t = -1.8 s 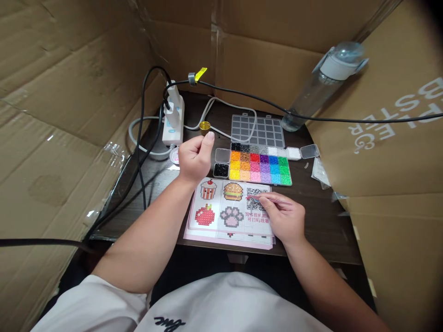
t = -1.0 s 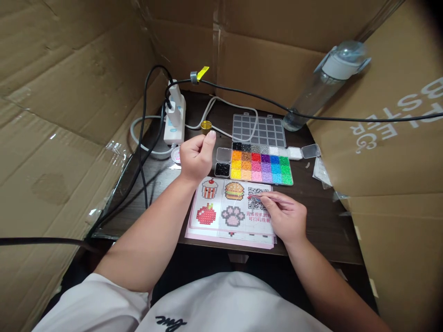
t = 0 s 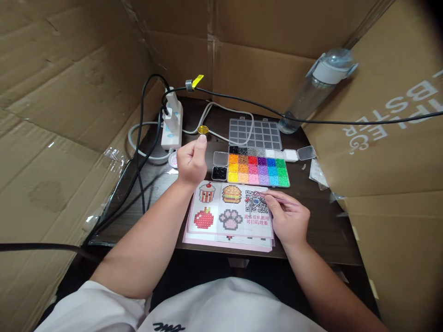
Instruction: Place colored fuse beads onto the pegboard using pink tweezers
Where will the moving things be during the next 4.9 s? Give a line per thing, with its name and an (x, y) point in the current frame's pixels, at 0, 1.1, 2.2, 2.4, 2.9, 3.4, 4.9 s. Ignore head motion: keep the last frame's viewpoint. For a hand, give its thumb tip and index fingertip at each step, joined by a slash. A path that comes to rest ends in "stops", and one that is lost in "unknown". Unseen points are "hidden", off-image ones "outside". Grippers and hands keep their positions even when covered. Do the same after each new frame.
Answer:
pink tweezers: (273, 196) (266, 160) (266, 159) stops
left hand: (203, 136)/(197, 161) (208, 141)/(197, 162) stops
right hand: (266, 196)/(264, 194) (259, 158)/(256, 160) (261, 158)/(259, 159) stops

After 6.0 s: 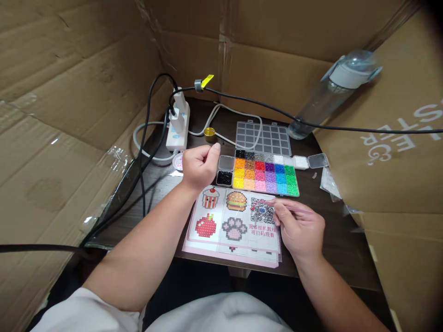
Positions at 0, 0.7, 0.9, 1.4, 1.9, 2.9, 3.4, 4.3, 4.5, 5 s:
pink tweezers: (285, 206) (277, 206) (276, 205) (274, 205) (277, 207) (275, 206) (273, 206) (273, 206) (273, 206) (279, 203)
right hand: (275, 203)/(271, 202) (270, 204)/(265, 205) (270, 203)/(264, 204) (267, 203)/(263, 204) (266, 204)/(262, 204) (266, 203)/(262, 205) (265, 204)/(262, 205) (266, 204)/(262, 205) (266, 205)/(262, 205) (270, 202)/(267, 202)

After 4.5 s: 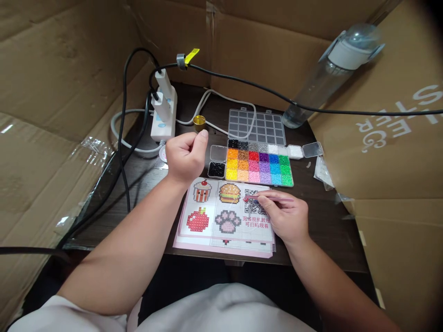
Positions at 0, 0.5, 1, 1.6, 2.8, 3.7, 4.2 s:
pink tweezers: (267, 197) (272, 195) (287, 188) (278, 180) (266, 155) stops
left hand: (209, 132)/(195, 159) (206, 133)/(192, 159) (199, 147)/(184, 157) (198, 147)/(183, 156) (205, 139)/(187, 155) stops
right hand: (259, 197)/(255, 197) (264, 194)/(260, 194) (278, 186)/(276, 187) (279, 179)/(275, 178) (260, 153)/(256, 155) stops

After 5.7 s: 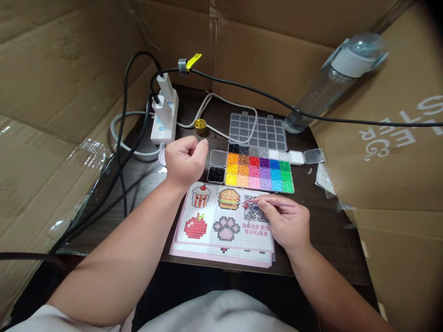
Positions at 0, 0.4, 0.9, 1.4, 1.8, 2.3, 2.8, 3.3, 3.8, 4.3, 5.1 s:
pink tweezers: (269, 203) (267, 203) (265, 205) (269, 202) (297, 165) (271, 160) (271, 161) (272, 160) (288, 171) (272, 201) (269, 200)
right hand: (259, 201)/(255, 202) (258, 202)/(254, 203) (259, 204)/(254, 205) (263, 200)/(258, 202) (287, 162)/(283, 163) (266, 158)/(262, 160) (265, 158)/(261, 160) (268, 158)/(264, 158) (279, 169)/(276, 168) (265, 200)/(260, 200) (262, 199)/(258, 199)

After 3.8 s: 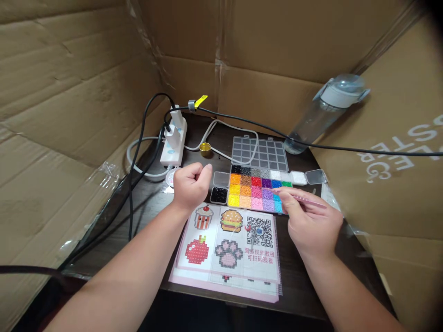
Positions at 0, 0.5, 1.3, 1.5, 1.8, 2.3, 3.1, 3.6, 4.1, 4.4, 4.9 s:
pink tweezers: (291, 195) (277, 225) (273, 223) (273, 224) (275, 223) (274, 225) (272, 226) (272, 227) (275, 225) (280, 220) (309, 187)
right hand: (282, 192)/(278, 190) (269, 223)/(264, 223) (266, 222)/(263, 221) (266, 222)/(263, 223) (266, 221)/(263, 221) (265, 222)/(261, 223) (264, 224)/(260, 225) (265, 225)/(261, 226) (266, 222)/(262, 224) (275, 219)/(271, 219) (297, 185)/(291, 184)

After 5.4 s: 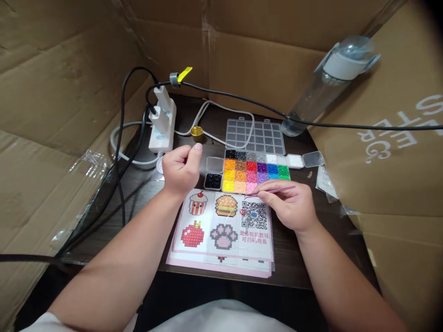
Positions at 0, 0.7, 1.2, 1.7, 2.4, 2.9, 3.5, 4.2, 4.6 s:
right hand: (260, 192)/(257, 194) (260, 198)/(258, 202) (255, 197)/(256, 202) stops

